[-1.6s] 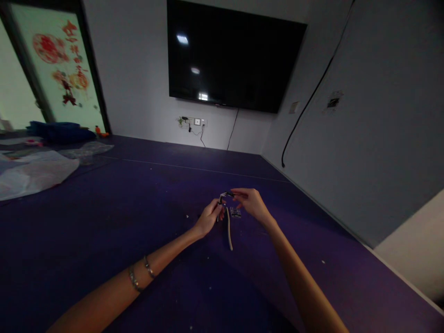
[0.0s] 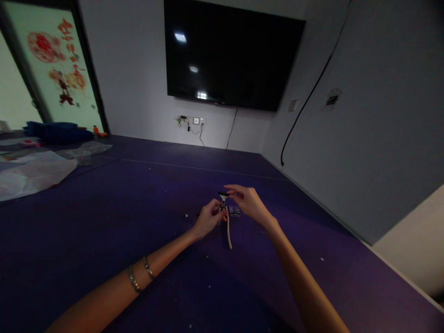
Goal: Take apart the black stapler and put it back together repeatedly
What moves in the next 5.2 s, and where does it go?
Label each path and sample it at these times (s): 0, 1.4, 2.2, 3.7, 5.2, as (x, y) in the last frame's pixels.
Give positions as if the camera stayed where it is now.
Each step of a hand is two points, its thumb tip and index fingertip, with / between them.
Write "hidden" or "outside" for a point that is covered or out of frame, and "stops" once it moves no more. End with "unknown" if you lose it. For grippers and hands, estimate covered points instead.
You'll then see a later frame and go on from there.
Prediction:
black and silver razor handle: (221, 205) (216, 197) (220, 216) (220, 222) (220, 222)
black razor blade head: (223, 193) (218, 180) hidden hidden hidden
small dark blade cover: hidden hidden (200, 217) (202, 212) (215, 201)
left hand: (227, 211)/(223, 210) (217, 191)/(219, 190) (203, 211)/(199, 208) (202, 221)/(199, 215) (220, 209)/(217, 199)
right hand: (232, 196)/(223, 187) (225, 199)/(224, 204) (220, 216)/(223, 220) (233, 203)/(233, 208) (221, 204)/(220, 201)

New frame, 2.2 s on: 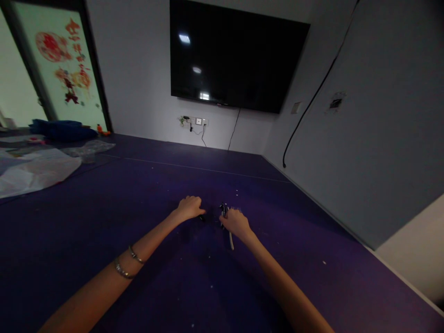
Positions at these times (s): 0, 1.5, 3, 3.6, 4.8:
small dark blade cover: (202, 217) (204, 212) (218, 202) (224, 202) (235, 207)
left hand: (205, 212)/(201, 208) (205, 221)/(201, 215) (222, 209)/(220, 199) (223, 207)/(223, 204) (233, 215)/(233, 206)
right hand: (222, 216)/(225, 221) (236, 204)/(236, 208) (223, 204)/(223, 201) (229, 203)/(226, 201) (241, 206)/(238, 205)

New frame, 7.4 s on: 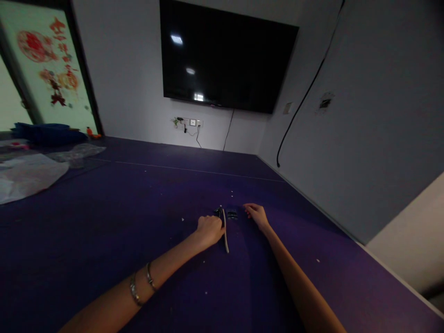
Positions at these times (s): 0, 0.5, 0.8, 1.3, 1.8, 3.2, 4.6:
black and silver razor handle: (217, 216) (219, 219) (224, 210) (250, 217) (284, 227) (286, 233) (286, 233)
long curved white handle: (225, 231) (225, 231) (225, 231) (230, 229) (229, 229) (280, 220) hidden
pack of razor cartridges: (232, 215) (232, 215) (232, 215) (232, 215) (232, 215) hidden (250, 224)
left hand: (225, 228)/(218, 227) (220, 227)/(216, 229) (224, 220)/(219, 222) (242, 228)/(233, 228) (235, 232)/(228, 233) (247, 220)/(242, 218) (245, 227)/(251, 211)
right hand: (246, 207)/(243, 206) (245, 204)/(244, 204) (235, 207)/(234, 206) (249, 212)/(248, 210) (282, 224)/(283, 227) (277, 212)/(272, 211) (262, 233)/(257, 213)

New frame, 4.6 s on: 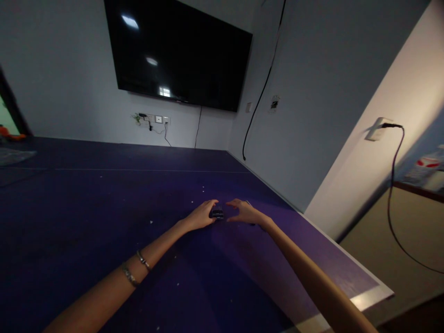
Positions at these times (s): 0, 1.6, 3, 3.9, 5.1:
pack of razor cartridges: (218, 215) (261, 211) stops
left hand: (215, 219)/(219, 203) (193, 222)/(196, 212) (141, 226)/(145, 218) stops
right hand: (229, 220)/(225, 204) (264, 210)/(256, 203) (218, 223)/(215, 216) (218, 224)/(215, 216) (253, 219)/(248, 218)

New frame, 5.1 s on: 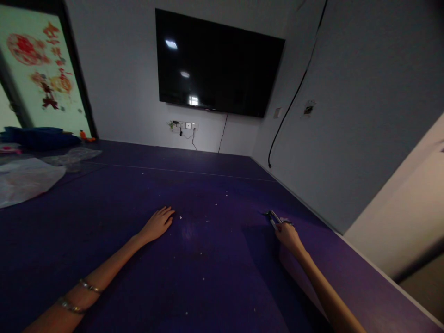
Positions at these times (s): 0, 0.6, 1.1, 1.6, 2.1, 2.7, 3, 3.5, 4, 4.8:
black and silver razor handle: (273, 224) (242, 210) (226, 212) (205, 214) stops
long curved white handle: (277, 219) (277, 219) (277, 219) (277, 219) (277, 219) (281, 225) (281, 226) (235, 217) (217, 214) (216, 216)
left hand: (172, 219)/(175, 212) (226, 216)/(228, 219) (230, 211)/(226, 221) (208, 210)/(203, 216) (207, 210)/(202, 213) (205, 217)/(201, 220) (205, 217)/(201, 221) (206, 213)/(201, 220) (207, 218)/(202, 220) (205, 212)/(201, 219)
right hand: (278, 231)/(273, 229) (247, 216)/(243, 218) (232, 225)/(226, 221) (246, 226)/(244, 227) (268, 233)/(264, 233) (283, 231)/(288, 234) (283, 231)/(287, 237) (238, 223)/(239, 228) (216, 218)/(219, 220) (245, 215)/(245, 216)

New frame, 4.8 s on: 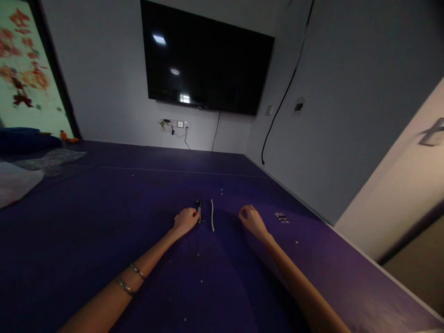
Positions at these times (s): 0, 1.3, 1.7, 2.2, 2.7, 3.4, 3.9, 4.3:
pack of razor cartridges: (282, 217) hidden (273, 215) (228, 208) (220, 208) hidden hidden (221, 207)

